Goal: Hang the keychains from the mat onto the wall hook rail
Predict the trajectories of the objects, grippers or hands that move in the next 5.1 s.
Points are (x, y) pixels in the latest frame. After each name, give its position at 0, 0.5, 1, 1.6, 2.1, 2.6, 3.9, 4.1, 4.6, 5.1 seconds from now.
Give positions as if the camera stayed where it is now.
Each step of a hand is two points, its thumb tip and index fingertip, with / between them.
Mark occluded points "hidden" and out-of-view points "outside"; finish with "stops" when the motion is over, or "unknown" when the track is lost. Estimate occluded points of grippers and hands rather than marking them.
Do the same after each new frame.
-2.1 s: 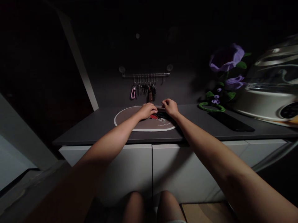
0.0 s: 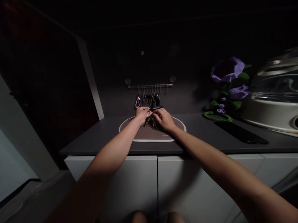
key bunch with black fob and grey loop: (152, 118) (152, 120) (155, 119) (161, 114) (166, 103) (166, 100) (164, 102) stops
left hand: (149, 108)/(150, 108) (150, 109)/(151, 108) (152, 110)/(151, 108) (155, 109)/(156, 110) (154, 109)/(155, 111) (154, 110)/(155, 111) (154, 110)/(155, 112) (154, 111)/(155, 112) (157, 115)/(159, 116) (159, 120)/(160, 120)
right hand: (155, 114)/(153, 113) (154, 116)/(152, 114) (160, 110)/(158, 111) (164, 105)/(163, 107) (168, 91)/(167, 94) (165, 88)/(164, 90) (164, 93)/(163, 93) (165, 95)/(164, 94) (168, 114)/(167, 115) (165, 122)/(162, 121)

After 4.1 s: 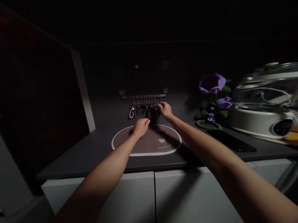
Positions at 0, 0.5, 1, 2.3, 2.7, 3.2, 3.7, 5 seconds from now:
red tag keychain: hidden (160, 130) (160, 132) (155, 126) (153, 127) (157, 126) (163, 118) (162, 106)
left hand: (149, 121)/(150, 122) (152, 125)/(153, 126) (154, 130)/(155, 130) (153, 121)/(154, 122) (153, 121)/(154, 122) (156, 122)/(157, 122) (152, 123)/(152, 127) (152, 125)/(153, 128)
right hand: (159, 104)/(157, 104) (162, 124)/(161, 124) (160, 132)/(157, 131) (156, 127)/(154, 124) (157, 123)/(155, 122) (158, 122)/(157, 123) (164, 114)/(163, 116) (162, 103)/(162, 105)

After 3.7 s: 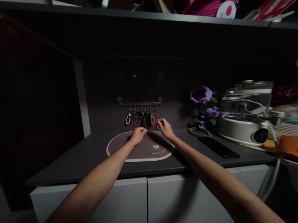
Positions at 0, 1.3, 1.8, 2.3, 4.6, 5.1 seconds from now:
red tag keychain: (157, 125) (157, 114) (158, 115) (161, 135) stops
pink loop keychain: (128, 119) (128, 119) (128, 119) (128, 119) (138, 116) (142, 104)
bunch of dark keys with brown strap: (144, 118) (144, 118) (144, 118) (144, 118) (144, 119) (145, 108)
left hand: (147, 130)/(147, 133) (147, 131)/(148, 134) (146, 131)/(147, 134) (147, 134)/(143, 119) (136, 109)/(138, 112) (137, 101)/(139, 98)
right hand: (158, 121)/(158, 123) (157, 111)/(157, 112) (159, 112)/(158, 114) (150, 126)/(152, 117) (152, 109)/(148, 110) unknown

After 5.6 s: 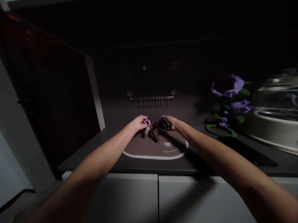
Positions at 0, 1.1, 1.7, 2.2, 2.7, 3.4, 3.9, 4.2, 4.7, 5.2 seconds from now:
key bunch with black fob and grey loop: (164, 125) hidden hidden hidden (166, 133) stops
pink loop keychain: (147, 122) hidden hidden (132, 136) (132, 136) (132, 136) (133, 131) (134, 131) (137, 129) (137, 134)
bunch of dark keys with brown strap: (156, 131) (146, 136) stops
left hand: (147, 118)/(146, 116) (135, 120)/(131, 136) (129, 126)/(129, 142) (140, 121)/(138, 123) (138, 131)/(139, 129) (136, 128)/(138, 129) (133, 125)/(135, 125) (134, 124)/(135, 124) (136, 124)/(138, 124) (140, 124)/(141, 123)
right hand: (161, 116)/(161, 120) (156, 122)/(160, 141) (165, 124)/(165, 142) (145, 119)/(145, 122) (144, 125)/(142, 123) (143, 127)/(142, 127) (141, 129)/(140, 127) (139, 127)/(140, 127) (141, 120)/(142, 122) (141, 120)/(142, 121)

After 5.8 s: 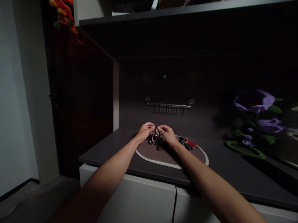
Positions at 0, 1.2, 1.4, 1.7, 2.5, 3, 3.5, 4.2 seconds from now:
pink loop keychain: (155, 136) (151, 117) (152, 118) stops
left hand: (156, 126)/(154, 127) (145, 123)/(147, 125) (145, 123)/(147, 125) (146, 123)/(147, 125) (151, 132)/(152, 134) (153, 141)/(152, 141) (151, 140)/(151, 140) (152, 131)/(151, 131)
right hand: (157, 128)/(157, 129) (157, 111)/(156, 111) (157, 112)/(156, 112) (157, 114)/(156, 114) (158, 128)/(157, 125) (157, 140)/(155, 139) (156, 139)/(154, 139) (156, 138)/(154, 136)

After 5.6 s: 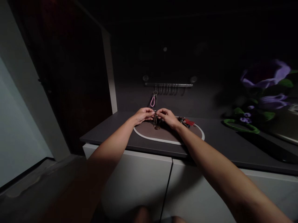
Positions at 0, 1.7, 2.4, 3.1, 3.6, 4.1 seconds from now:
small ring of silver keys: (155, 118) (158, 97) stops
left hand: (155, 113)/(154, 113) (150, 110)/(150, 111) (150, 110)/(150, 111) (152, 111)/(151, 112) (155, 117)/(154, 117) (155, 122)/(153, 123)
right hand: (156, 113)/(157, 114) (161, 90)/(159, 91) (158, 92)/(158, 94) (159, 100)/(159, 97) (161, 112)/(160, 109) (160, 121)/(157, 119)

